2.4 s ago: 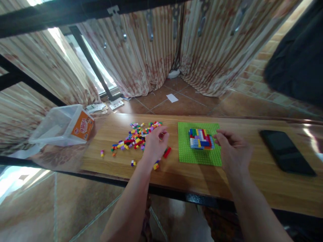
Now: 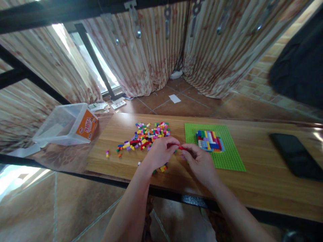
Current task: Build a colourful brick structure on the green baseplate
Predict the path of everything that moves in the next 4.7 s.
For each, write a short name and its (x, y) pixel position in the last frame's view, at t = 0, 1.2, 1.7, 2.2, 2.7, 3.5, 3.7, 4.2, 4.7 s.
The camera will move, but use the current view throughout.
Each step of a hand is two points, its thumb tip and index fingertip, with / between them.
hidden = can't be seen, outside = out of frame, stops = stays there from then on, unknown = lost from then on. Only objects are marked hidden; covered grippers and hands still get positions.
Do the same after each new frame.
long red brick: (180, 147) (213, 147) (209, 147) (198, 154) (194, 139) (200, 141) (200, 141) (202, 139) (203, 138)
left hand: (178, 147)/(182, 149) (185, 149)/(188, 149) (191, 151)/(193, 150) (192, 154)/(194, 156) (189, 142)/(191, 143) (201, 147)/(198, 149) (200, 147)/(196, 151) (203, 145)/(199, 147) (205, 144)/(202, 142)
right hand: (183, 151)/(180, 149) (217, 148)/(213, 148) (209, 152)/(205, 151) (206, 153)/(204, 153) (215, 146)/(213, 147) (215, 146)/(213, 147) (215, 146)/(212, 146) (217, 145)/(214, 145) (218, 139)/(219, 136)

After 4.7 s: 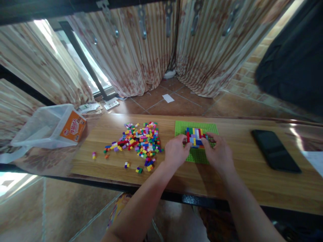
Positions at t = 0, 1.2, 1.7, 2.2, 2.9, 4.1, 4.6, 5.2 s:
long red brick: (188, 137) (184, 146) stops
left hand: (190, 143)/(188, 141) (185, 144)/(184, 153) (154, 126)/(158, 133) (144, 127)/(149, 132) (144, 129)/(149, 132) (152, 132)/(156, 133) (175, 141)/(177, 144) (179, 144)/(179, 148)
right hand: (202, 138)/(204, 134) (198, 146)/(200, 140) (180, 150)/(178, 149) (165, 153)/(164, 153) (156, 153)/(156, 153) (173, 139)/(171, 139) (175, 140)/(174, 138) (179, 148)/(176, 144)

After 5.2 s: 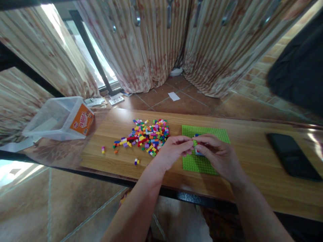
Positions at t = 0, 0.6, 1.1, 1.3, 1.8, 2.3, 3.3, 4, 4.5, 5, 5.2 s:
small lime green brick: (195, 143) (202, 141) stops
left hand: (197, 143)/(195, 147) (184, 135)/(186, 139) (183, 136)/(185, 139) (184, 136)/(186, 140) (186, 137)/(187, 141) (187, 137)/(189, 142) (186, 137)/(188, 142) (183, 136)/(185, 140) (154, 121)/(155, 125) (148, 121)/(150, 124) (143, 120)/(146, 124)
right hand: (195, 147)/(191, 142) (204, 142)/(202, 140) (201, 143)/(200, 141) (201, 143)/(200, 141) (201, 144)/(200, 142) (202, 143)/(200, 142) (203, 140)/(202, 135) (202, 141)/(202, 134) (185, 150)/(182, 148) (167, 160)/(167, 156) (166, 162)/(168, 157)

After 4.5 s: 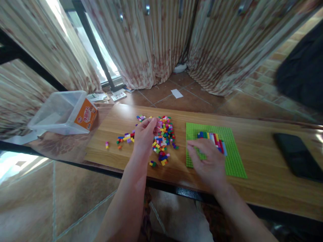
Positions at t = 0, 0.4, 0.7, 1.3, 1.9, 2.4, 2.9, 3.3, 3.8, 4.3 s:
long yellow brick: (164, 162) (164, 162) (164, 162) (170, 150) (159, 146) (163, 145) (157, 143) (159, 144) (161, 145) hidden
left hand: (160, 118)/(160, 122) (153, 117)/(155, 120) (149, 116)/(151, 120) (133, 115)/(136, 117) (130, 117)/(132, 118) (128, 119)/(130, 120) (141, 124)/(144, 127) (162, 138)/(163, 145) (162, 139)/(166, 143) (165, 140)/(169, 138)
right hand: (190, 148)/(187, 145) (172, 157)/(171, 153) (170, 159)/(171, 153) (171, 151)/(171, 146) (161, 149)/(160, 147) (162, 147)/(163, 143) (162, 144)/(162, 139) (162, 144)/(164, 135) (165, 142)/(164, 137) (171, 134)/(167, 136)

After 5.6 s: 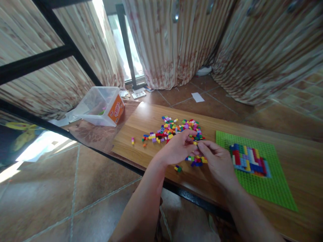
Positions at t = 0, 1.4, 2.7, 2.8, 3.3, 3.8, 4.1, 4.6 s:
long yellow brick: (195, 143) (238, 162) (244, 163) (248, 164) (261, 169) hidden hidden hidden
left hand: (197, 146)/(200, 135) (221, 158)/(223, 157) (238, 164)/(238, 166) (241, 165)/(241, 167) (256, 170)/(255, 172) (247, 165)/(250, 167) (252, 166)/(251, 166) (251, 161)/(253, 164)
right hand: (199, 144)/(195, 144) (240, 164)/(237, 163) (265, 163)/(259, 161) (270, 163)/(264, 160) (273, 164)/(264, 161) (259, 164)/(257, 161) (258, 164)/(256, 161) (274, 162)/(267, 160)

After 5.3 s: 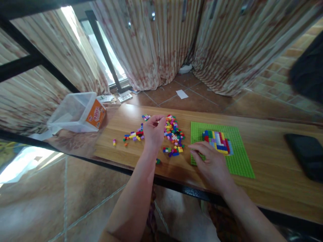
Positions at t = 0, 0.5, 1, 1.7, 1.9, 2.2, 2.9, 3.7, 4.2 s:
small yellow brick: hidden hidden hidden hidden (190, 139) (193, 141) (237, 143) (227, 148) (229, 148)
left hand: (165, 118)/(167, 120) (162, 120)/(164, 122) (166, 122)/(168, 124) (192, 141)/(192, 139) (190, 141)/(192, 140) (192, 142)/(194, 142) (179, 140)/(184, 141) (191, 146)/(193, 144) (190, 146)/(191, 148)
right hand: (193, 150)/(188, 149) (176, 150)/(172, 147) (177, 149)/(175, 151) (191, 138)/(191, 136) (191, 139)/(191, 138) (193, 142)/(193, 142) (241, 140)/(238, 138) (229, 152)/(226, 149) (230, 152)/(228, 149)

